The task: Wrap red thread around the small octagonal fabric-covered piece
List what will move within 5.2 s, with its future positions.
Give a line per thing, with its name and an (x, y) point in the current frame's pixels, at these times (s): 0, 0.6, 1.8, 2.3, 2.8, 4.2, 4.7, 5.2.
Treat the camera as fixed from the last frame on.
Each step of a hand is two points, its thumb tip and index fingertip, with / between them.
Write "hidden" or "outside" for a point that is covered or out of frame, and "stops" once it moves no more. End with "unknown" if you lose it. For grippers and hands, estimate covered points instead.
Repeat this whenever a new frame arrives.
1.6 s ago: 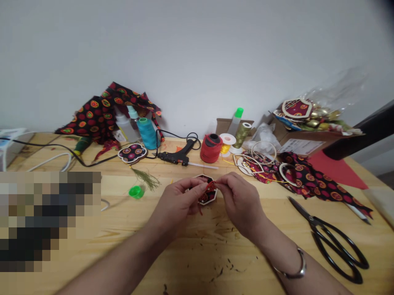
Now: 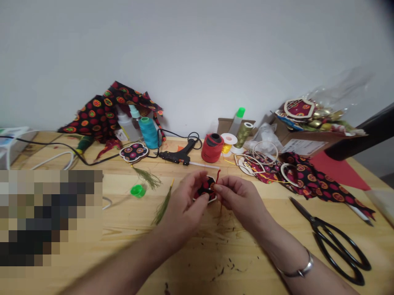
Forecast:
red cord: (217, 187) (214, 189) (213, 188) (214, 188) (213, 186) (207, 185) (216, 193) (214, 187)
left hand: (209, 194)/(210, 175) (213, 195)/(222, 191) (214, 192)/(215, 197) (214, 191)/(216, 196) (210, 188)/(212, 194) (208, 184)/(204, 193) (217, 197)/(219, 199) (214, 192)/(217, 194)
right hand: (214, 186)/(216, 192) (214, 188)/(214, 193) (213, 188)/(214, 191) (214, 186)/(215, 190) (214, 185)/(213, 192) (210, 206)/(207, 211) (215, 185)/(218, 193) (221, 177)/(208, 187)

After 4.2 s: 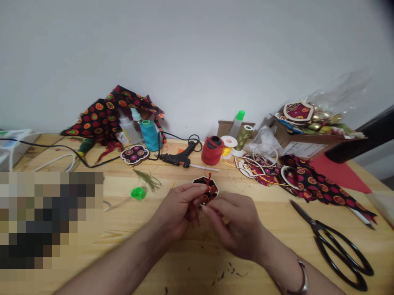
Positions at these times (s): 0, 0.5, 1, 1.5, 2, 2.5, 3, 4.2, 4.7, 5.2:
red cord: (207, 188) (216, 196) (215, 190) (214, 188) (216, 191) (215, 191) (215, 191) (213, 190) (214, 188) (220, 191)
left hand: (209, 187)/(205, 196) (217, 200)/(219, 202) (215, 195)/(218, 197) (214, 193)/(217, 197) (214, 194)/(212, 203) (216, 196)/(218, 200) (215, 196)/(217, 201) (216, 196)/(217, 202) (211, 193)/(217, 195) (217, 207)/(223, 206)
right hand: (210, 209)/(208, 215) (216, 188)/(219, 196) (222, 180)/(209, 190) (213, 189)/(209, 193) (215, 192)/(213, 195) (214, 190)/(217, 197) (213, 190)/(217, 196) (215, 191)/(216, 195) (219, 188)/(217, 193) (219, 184)/(220, 192)

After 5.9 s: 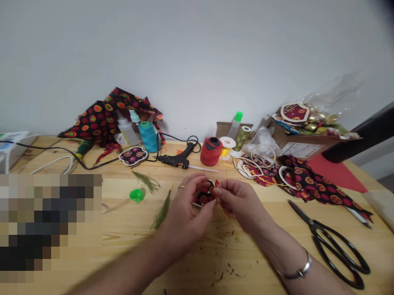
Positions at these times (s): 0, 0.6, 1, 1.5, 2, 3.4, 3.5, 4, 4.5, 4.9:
red cord: (217, 190) (215, 191) (213, 192) (213, 192) (213, 192) (204, 189) (204, 188) (208, 188) (215, 193) (214, 191)
right hand: (212, 189)/(216, 195) (212, 191)/(214, 196) (211, 191)/(215, 196) (211, 191)/(216, 195) (212, 191)/(215, 195) (206, 209)/(202, 213) (204, 217)/(201, 220) (220, 184)/(217, 188) (213, 188)/(217, 195) (216, 183)/(211, 193)

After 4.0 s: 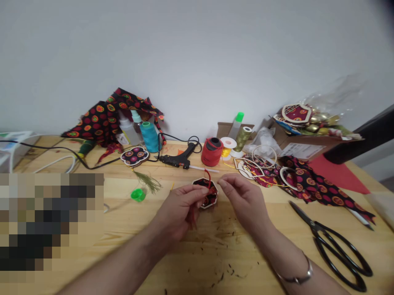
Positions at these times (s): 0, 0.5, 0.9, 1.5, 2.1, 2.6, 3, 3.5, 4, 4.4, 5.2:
red cord: (208, 188) (216, 194) (214, 192) (214, 192) (216, 191) (218, 190) (219, 190) (219, 194) (220, 190) (215, 193) (214, 192)
left hand: (208, 190)/(207, 195) (216, 199)/(217, 203) (213, 196)/(216, 201) (213, 193)/(214, 200) (213, 194)/(216, 198) (212, 194)/(214, 198) (218, 208)/(223, 209) (216, 206)/(224, 209) (198, 184)/(201, 190) (213, 204)/(214, 182) (214, 196)/(217, 196)
right hand: (220, 185)/(217, 189) (214, 189)/(218, 195) (217, 183)/(211, 194) (211, 193)/(213, 196) (216, 189)/(216, 196) (219, 186)/(218, 193) (216, 187)/(217, 196) (216, 186)/(218, 195) (215, 186)/(220, 195) (213, 194)/(215, 200) (213, 192)/(213, 195)

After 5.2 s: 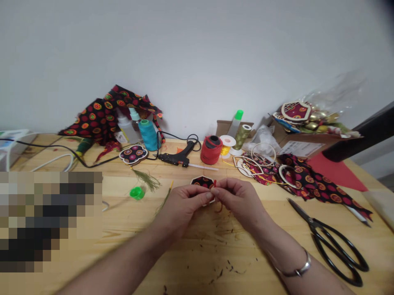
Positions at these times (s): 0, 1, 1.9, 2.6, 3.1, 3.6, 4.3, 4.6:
red cord: (214, 190) (212, 190) (206, 186) (208, 186) (212, 187) (214, 190) stops
left hand: (214, 194)/(216, 194) (213, 193)/(213, 195) (207, 187)/(208, 187) (208, 187)/(209, 190) (212, 190)/(213, 194) (213, 191)/(212, 201) (213, 193)/(215, 198) (213, 193)/(215, 198)
right hand: (213, 190)/(213, 192) (213, 185)/(211, 193) (206, 205)/(204, 212) (219, 182)/(215, 182) (212, 190)/(208, 190) (213, 190)/(213, 193) (212, 188)/(213, 193) (212, 187)/(212, 195)

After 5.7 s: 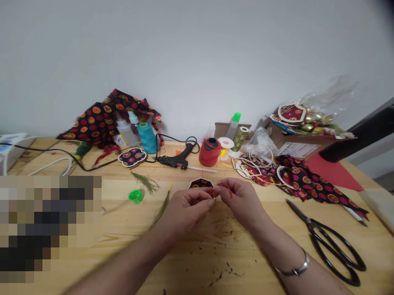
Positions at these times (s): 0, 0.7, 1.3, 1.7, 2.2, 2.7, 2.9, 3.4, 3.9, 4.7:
red cord: (219, 188) (218, 193) (218, 190) (215, 191) (215, 191) (216, 192) (216, 192) (214, 191) (211, 190) (204, 191)
left hand: (214, 199)/(218, 206) (214, 200)/(218, 200) (213, 200)/(210, 179) (216, 201)/(214, 186) (212, 196)/(214, 200) (211, 195)/(212, 200) (211, 195)/(211, 200) (209, 194)/(211, 197) (207, 189)/(211, 191) (204, 188)/(205, 191)
right hand: (215, 187)/(214, 194) (215, 184)/(218, 191) (212, 189)/(213, 196) (209, 192)/(211, 198) (210, 192)/(212, 196) (211, 191)/(215, 196) (210, 192)/(214, 197) (211, 186)/(211, 198) (212, 189)/(211, 197) (215, 198)/(213, 202)

